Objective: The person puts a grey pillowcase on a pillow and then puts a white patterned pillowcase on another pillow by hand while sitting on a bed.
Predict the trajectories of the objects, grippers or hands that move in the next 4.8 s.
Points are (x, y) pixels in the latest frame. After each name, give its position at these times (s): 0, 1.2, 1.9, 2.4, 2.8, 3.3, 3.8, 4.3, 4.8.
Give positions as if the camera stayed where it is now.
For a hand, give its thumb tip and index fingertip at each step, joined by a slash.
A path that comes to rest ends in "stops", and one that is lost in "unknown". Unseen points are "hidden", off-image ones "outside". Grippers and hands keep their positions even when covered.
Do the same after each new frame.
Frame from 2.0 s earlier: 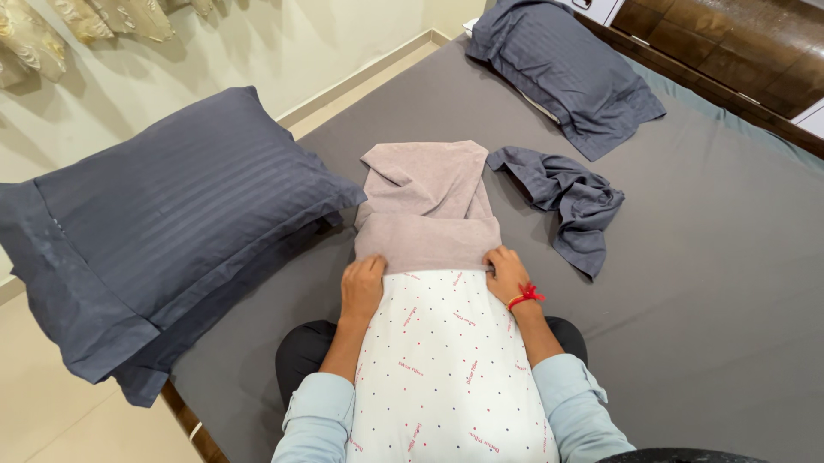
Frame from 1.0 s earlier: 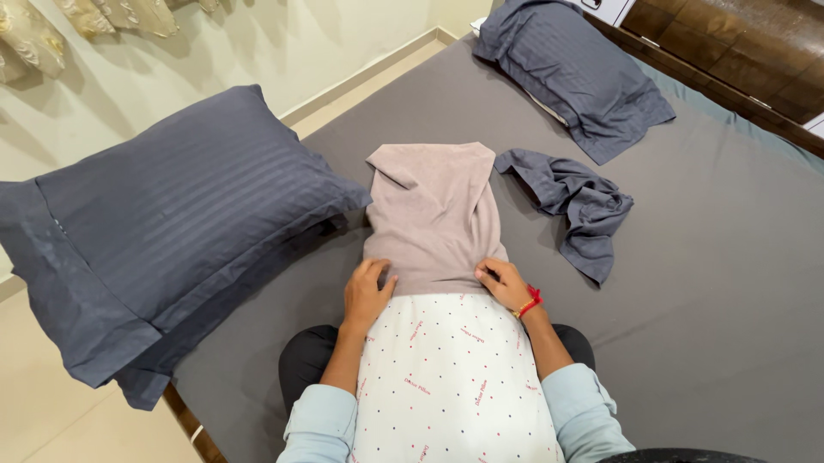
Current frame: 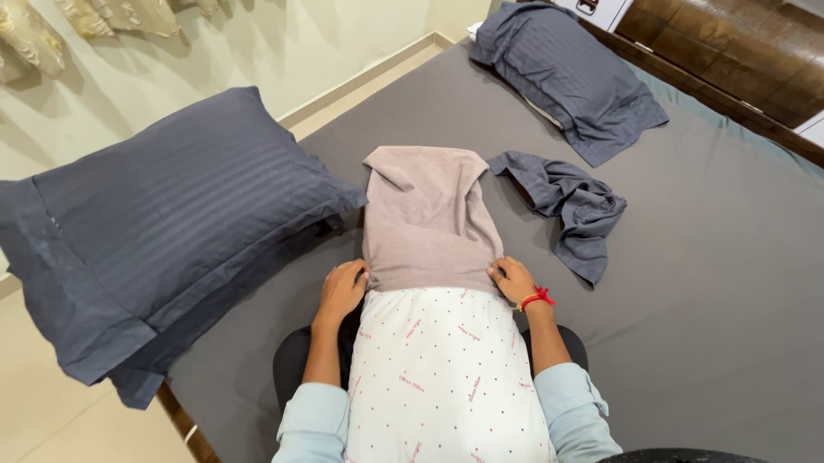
pinkish-grey pillowcase: (429, 220) (425, 228) (421, 233) (418, 238) (421, 238) (420, 235) (420, 221) stops
white patterned pillow: (442, 367) (442, 368) (440, 368) (436, 367) (440, 367) (439, 366) (440, 347) stops
left hand: (365, 274)/(365, 269) (383, 274)/(381, 267) (369, 275)/(368, 271) (355, 277)/(355, 271) (355, 285)/(358, 278) (378, 266)/(354, 252) (379, 252)/(356, 232) (399, 266)/(398, 257) (359, 275)/(348, 267)
right hand: (489, 269)/(495, 273) (471, 277)/(475, 268) (479, 268)/(485, 272) (492, 269)/(494, 253) (506, 287)/(502, 283) (487, 276)/(494, 267) (475, 271)/(467, 255) (468, 265)/(460, 255) (491, 269)/(502, 259)

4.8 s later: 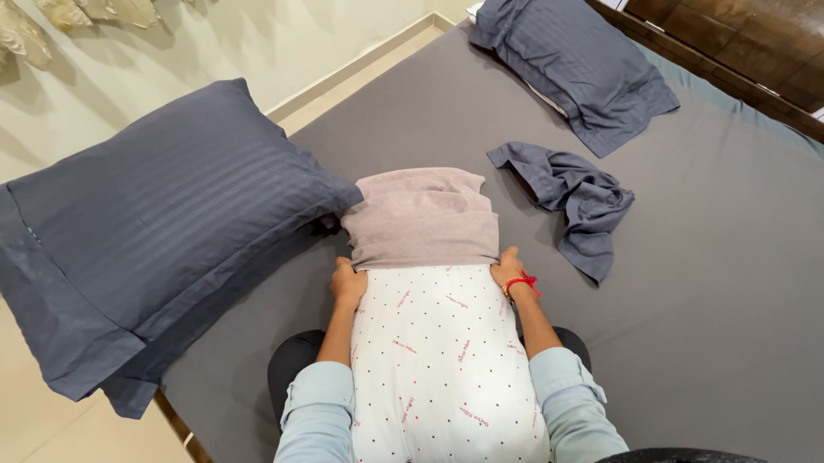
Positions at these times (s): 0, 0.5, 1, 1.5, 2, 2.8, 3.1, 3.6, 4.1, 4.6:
left hand: (360, 271)/(350, 263) (361, 278)/(354, 270) (375, 278)/(379, 271) (388, 280)/(386, 265) (391, 279)/(391, 277) (378, 274)/(376, 259) (381, 272)/(381, 270) (376, 264)/(374, 263) (388, 268)/(378, 253) (365, 260)/(358, 249)
right hand: (495, 265)/(507, 255) (483, 279)/(498, 263) (490, 276)/(484, 266) (469, 269)/(472, 250) (458, 271)/(456, 261) (472, 265)/(485, 278) (458, 266)/(461, 257) (467, 254)/(473, 255) (489, 263)/(491, 255) (505, 254)/(501, 252)

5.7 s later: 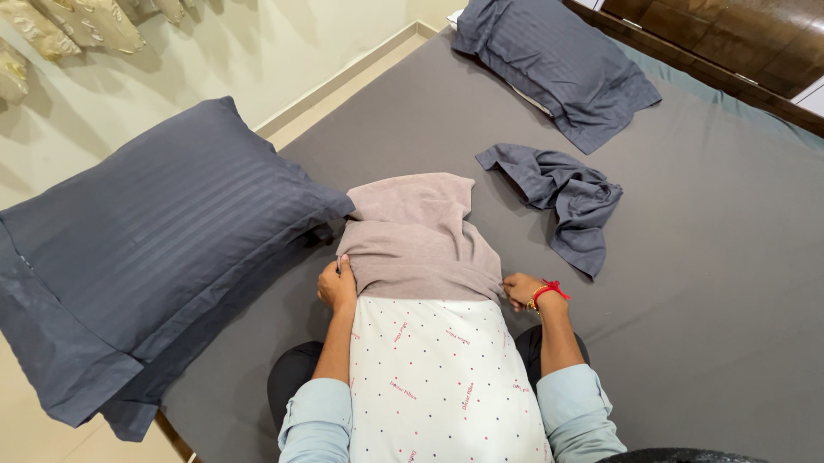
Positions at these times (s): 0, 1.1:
white patterned pillow: (438, 370) (451, 359)
left hand: (345, 255)/(342, 264) (411, 226)/(404, 226)

